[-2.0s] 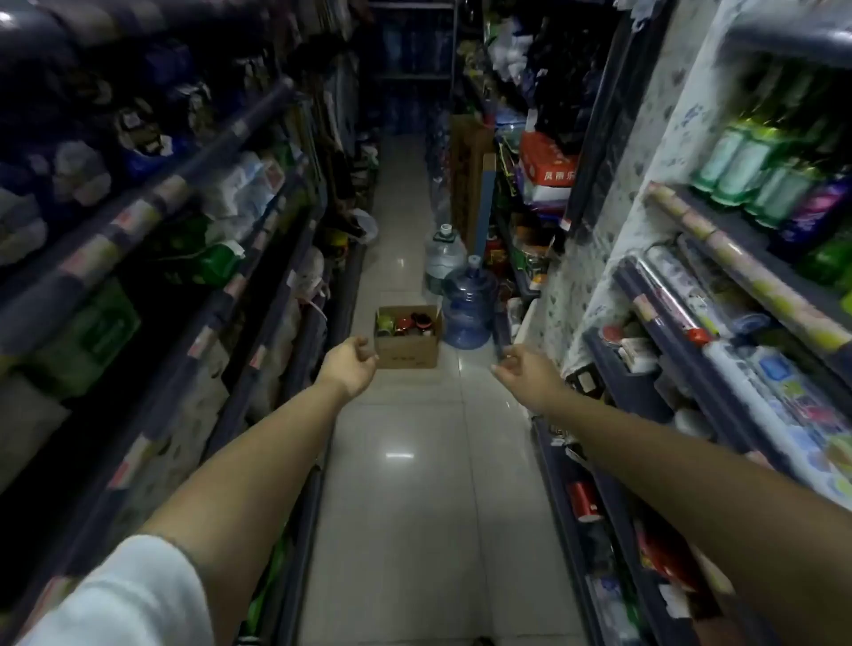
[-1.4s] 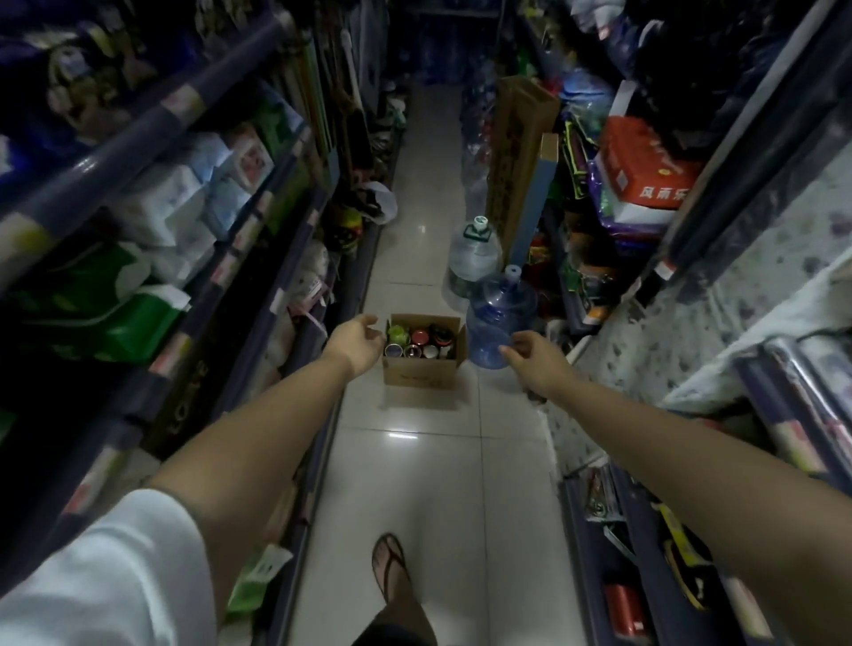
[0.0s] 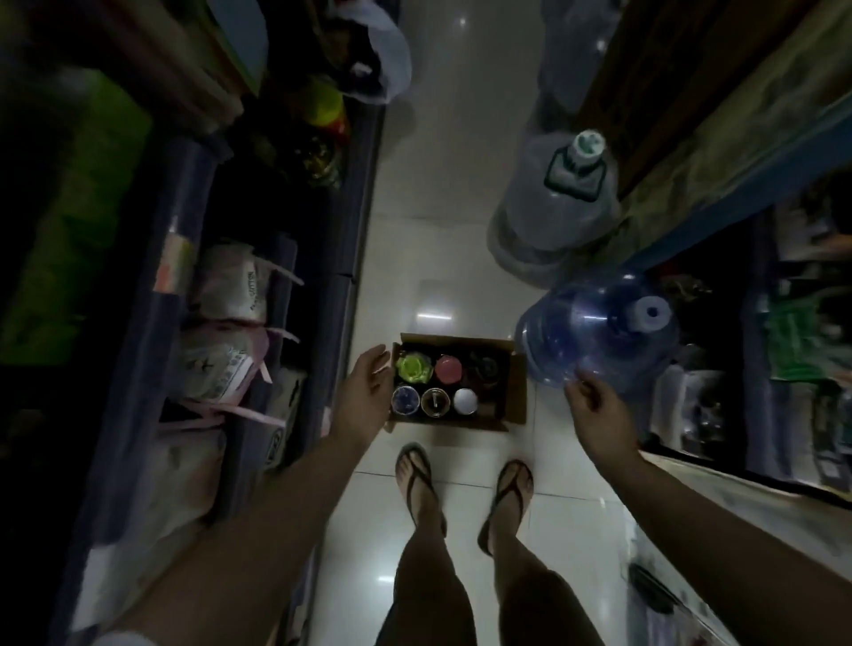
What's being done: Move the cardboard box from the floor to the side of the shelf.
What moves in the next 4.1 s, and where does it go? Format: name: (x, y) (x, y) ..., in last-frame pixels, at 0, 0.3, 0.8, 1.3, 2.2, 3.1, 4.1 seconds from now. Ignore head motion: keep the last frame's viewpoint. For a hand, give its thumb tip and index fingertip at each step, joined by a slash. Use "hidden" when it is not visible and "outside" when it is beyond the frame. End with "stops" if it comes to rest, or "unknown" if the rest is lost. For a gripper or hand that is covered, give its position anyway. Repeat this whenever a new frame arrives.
open cardboard box: (455, 382) (455, 382) (458, 388) (454, 390) (544, 488) outside outside
clear glass bottle with silver lid: (465, 401) (465, 401) (465, 401) (465, 401) (595, 562) outside outside
clear leaf-print bottle with black and orange lid: (483, 369) (483, 369) (483, 369) (483, 369) (676, 515) outside hidden
gold thermos: (435, 402) (435, 402) (435, 402) (435, 402) (505, 537) outside outside
red vacuum thermos: (449, 369) (449, 369) (449, 369) (449, 369) (572, 464) outside hidden
dark navy flask: (406, 400) (406, 400) (406, 400) (406, 400) (417, 512) outside outside
lime green sport bottle: (414, 368) (414, 368) (414, 368) (414, 368) (474, 430) outside hidden
left hand: (389, 376)/(385, 353) (393, 369)/(387, 349) (396, 367)/(387, 347) (383, 376)/(378, 353) (379, 388)/(381, 322) unknown
right hand: (569, 387)/(568, 379) (527, 379)/(534, 367) (498, 384)/(516, 365) (520, 388)/(530, 369) (842, 635)/outside unknown

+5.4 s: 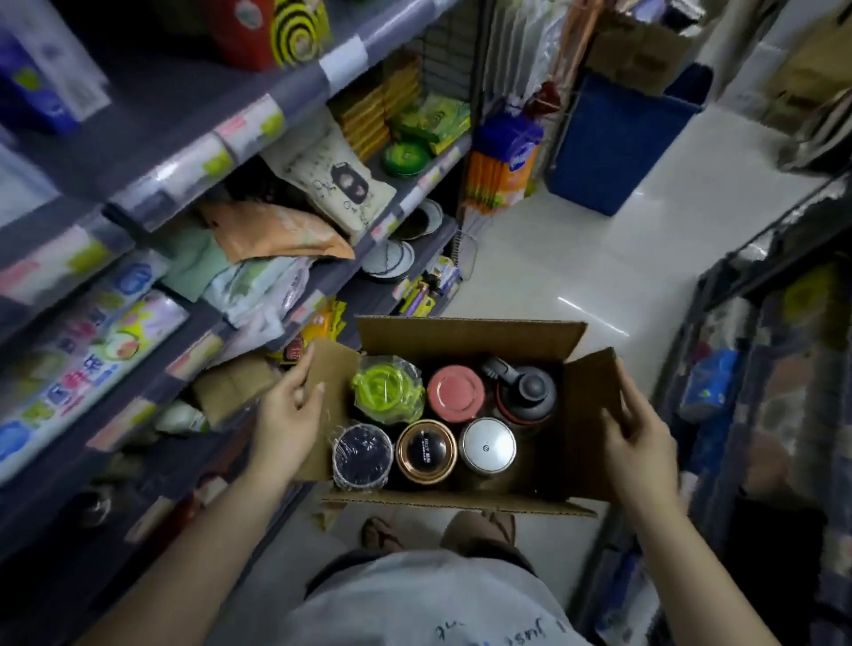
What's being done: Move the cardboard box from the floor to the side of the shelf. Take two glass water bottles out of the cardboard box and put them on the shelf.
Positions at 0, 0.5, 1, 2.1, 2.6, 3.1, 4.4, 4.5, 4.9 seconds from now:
open cardboard box: (459, 416) (343, 471) outside outside outside outside outside stops
clear glass bottle with silver lid: (487, 446) (381, 448) outside outside outside outside outside outside outside
clear leaf-print bottle with black and orange lid: (524, 396) (356, 387) outside outside outside outside outside outside outside
gold thermos: (426, 452) (360, 519) outside outside outside outside stops
red vacuum thermos: (455, 394) (314, 464) outside outside outside outside stops
dark navy flask: (362, 456) (336, 600) outside outside outside stops
lime green sport bottle: (387, 392) (277, 545) outside outside outside stops
left hand: (321, 386)/(312, 337) outside/(206, 641) outside outside outside outside outside outside outside
right hand: (603, 408)/(620, 355) (401, 333)/(360, 304) outside outside outside outside outside outside outside

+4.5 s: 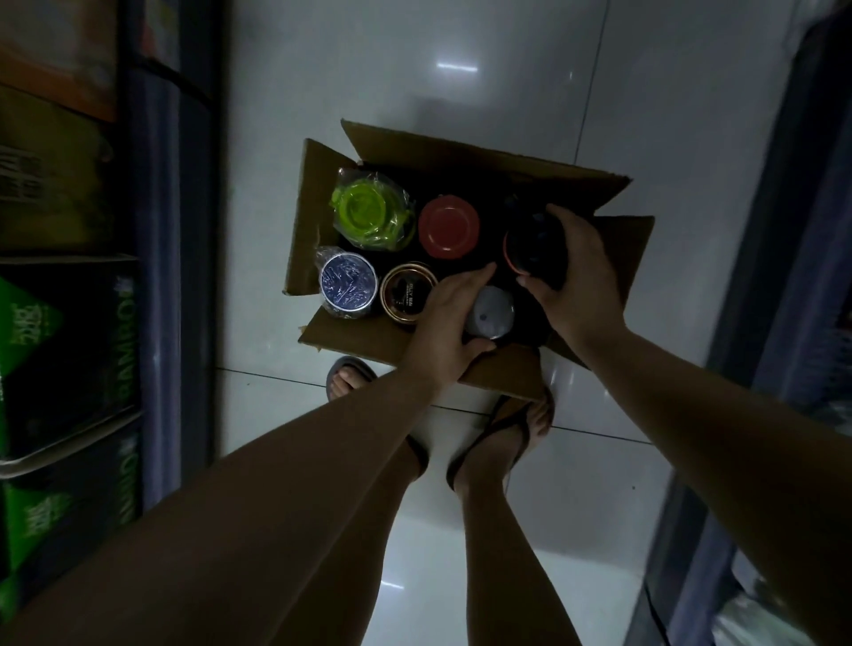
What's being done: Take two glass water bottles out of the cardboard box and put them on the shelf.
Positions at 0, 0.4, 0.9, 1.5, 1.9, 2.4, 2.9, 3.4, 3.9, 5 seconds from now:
clear glass bottle with silver lid: (489, 312) (491, 318) (693, 231) hidden hidden hidden hidden hidden hidden hidden
clear leaf-print bottle with black and orange lid: (537, 246) (554, 251) hidden hidden hidden hidden hidden hidden hidden hidden
right hand: (520, 275)/(552, 208) (530, 279)/(580, 210) unknown

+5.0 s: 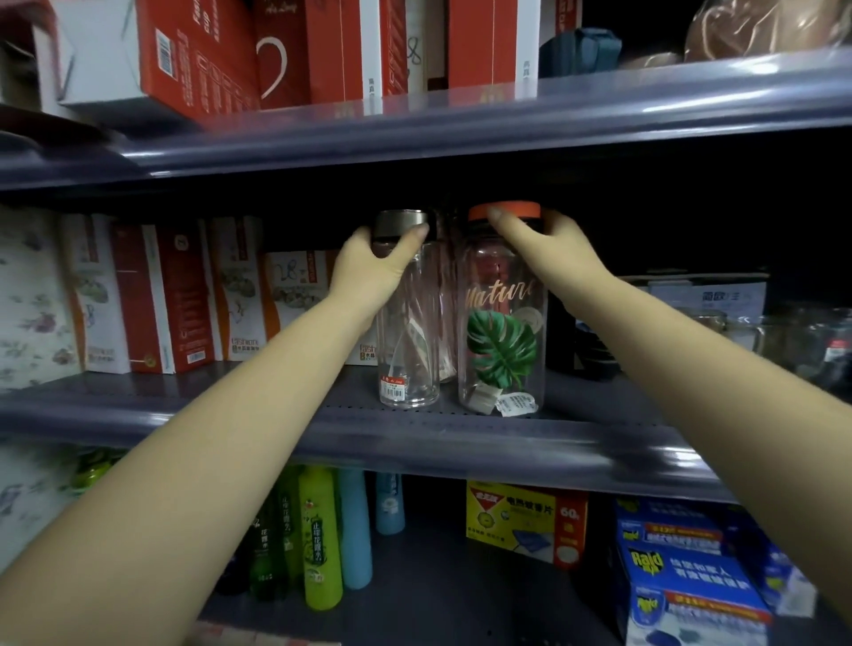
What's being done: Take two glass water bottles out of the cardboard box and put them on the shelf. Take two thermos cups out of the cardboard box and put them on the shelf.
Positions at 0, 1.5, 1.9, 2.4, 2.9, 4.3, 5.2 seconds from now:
clear glass bottle with silver lid: (407, 310) hidden hidden hidden hidden hidden (383, 306)
red vacuum thermos: outside outside outside outside outside outside (120, 459)

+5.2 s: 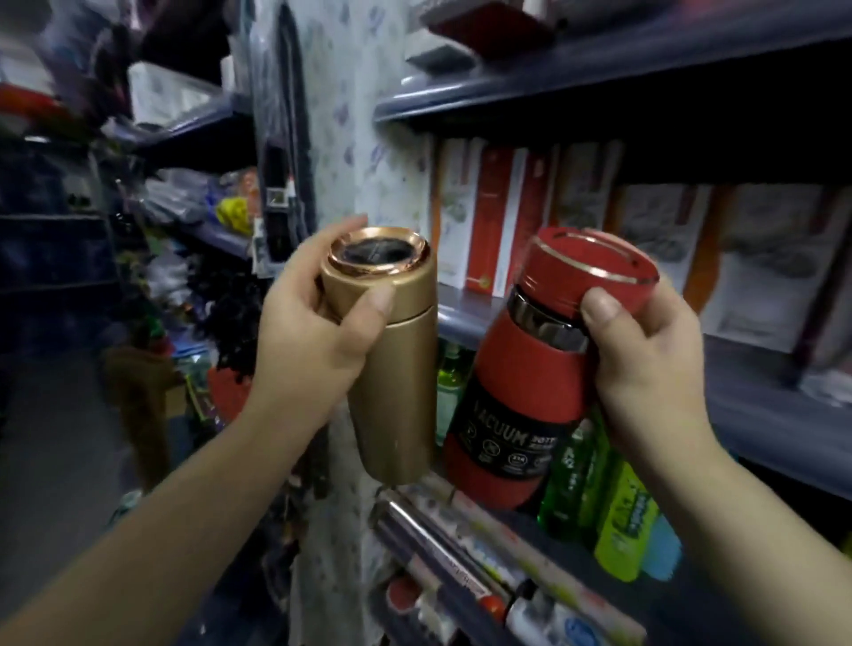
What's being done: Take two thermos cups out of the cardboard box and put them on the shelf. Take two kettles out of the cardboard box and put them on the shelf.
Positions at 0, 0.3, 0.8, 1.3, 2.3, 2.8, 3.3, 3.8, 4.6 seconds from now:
gold thermos: (389, 357) (481, 203) (593, 203) (624, 234) stops
red vacuum thermos: (539, 369) (654, 226) (725, 220) (745, 251) (737, 253) (732, 254) (695, 284) stops
left hand: (387, 288)/(372, 227) (481, 126)/(449, 90) (624, 131)/(574, 100) (673, 131)/(637, 123) (644, 250)/(619, 224) (641, 251)/(604, 233) (635, 262)/(581, 235) (345, 438)/(328, 399) outside
right hand: (587, 294)/(579, 245) (717, 136)/(730, 100) (741, 120)/(797, 88) (759, 139)/(782, 140) (716, 186)/(752, 172) (722, 185)/(760, 165) (735, 176)/(823, 108) (415, 342)/(434, 292) outside

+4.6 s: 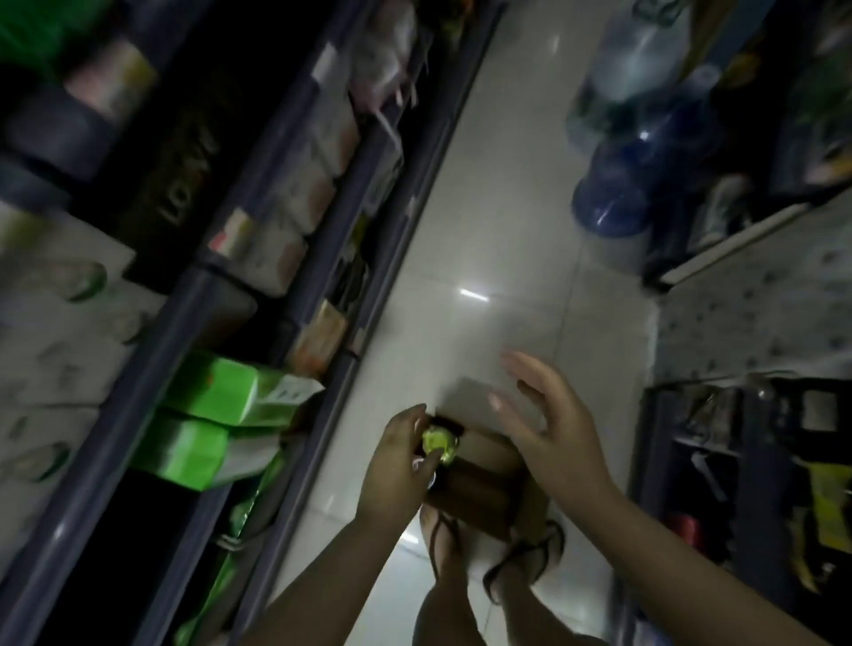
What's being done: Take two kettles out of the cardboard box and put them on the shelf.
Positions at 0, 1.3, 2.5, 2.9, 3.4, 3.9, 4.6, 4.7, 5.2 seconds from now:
left hand: (440, 451)/(429, 408) (432, 486)/(416, 458) unknown
right hand: (487, 403)/(497, 356) (434, 461)/(437, 427) unknown

